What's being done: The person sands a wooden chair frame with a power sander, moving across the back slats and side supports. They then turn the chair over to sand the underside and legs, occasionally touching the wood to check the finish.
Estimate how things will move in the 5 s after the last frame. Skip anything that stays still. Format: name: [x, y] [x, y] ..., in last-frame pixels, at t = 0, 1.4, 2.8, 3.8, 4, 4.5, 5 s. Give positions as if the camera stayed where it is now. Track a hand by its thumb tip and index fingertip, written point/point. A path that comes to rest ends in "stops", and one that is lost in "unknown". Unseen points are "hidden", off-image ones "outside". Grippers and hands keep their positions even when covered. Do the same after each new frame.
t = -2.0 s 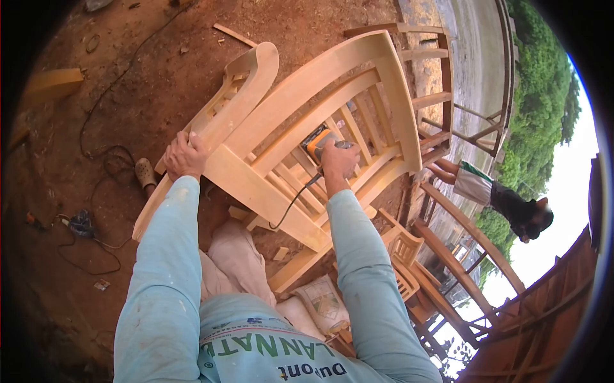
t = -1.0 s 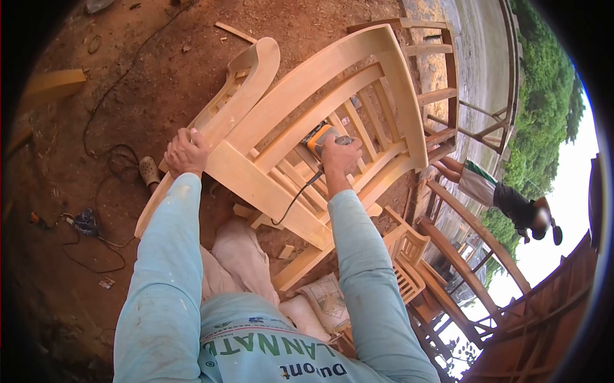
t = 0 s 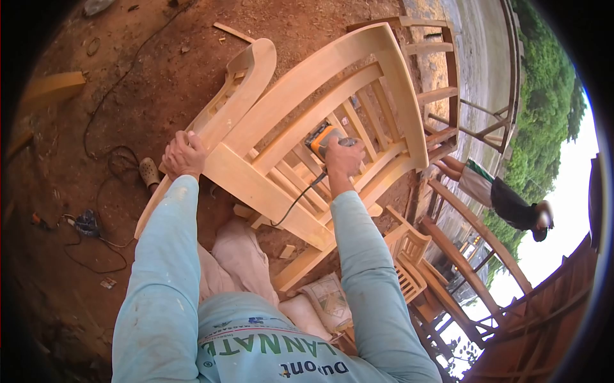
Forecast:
orange and grey power sander: [326, 142] [336, 151] [351, 173] [351, 177] [354, 175] [350, 173] [346, 167]
right hand: [335, 138]/[357, 142] [347, 153]/[363, 153] [361, 173]/[375, 173] [361, 179]/[374, 180] [364, 176]/[376, 177] [360, 174]/[372, 175] [356, 168]/[369, 168]

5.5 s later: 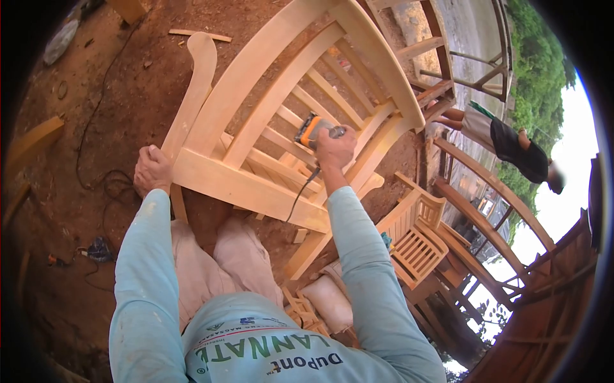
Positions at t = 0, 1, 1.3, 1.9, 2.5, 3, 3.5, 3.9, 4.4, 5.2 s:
orange and grey power sander: [316, 132] [338, 149] [344, 142] [348, 135] [319, 109] [306, 98] [304, 96] [314, 106] [303, 99] [303, 99]
right hand: [326, 130]/[344, 127] [346, 149]/[362, 147] [353, 140]/[368, 138] [357, 133]/[371, 132] [327, 105]/[350, 105] [315, 91]/[342, 91] [313, 89]/[340, 89] [324, 98]/[350, 103] [312, 92]/[339, 91] [313, 89]/[339, 89]

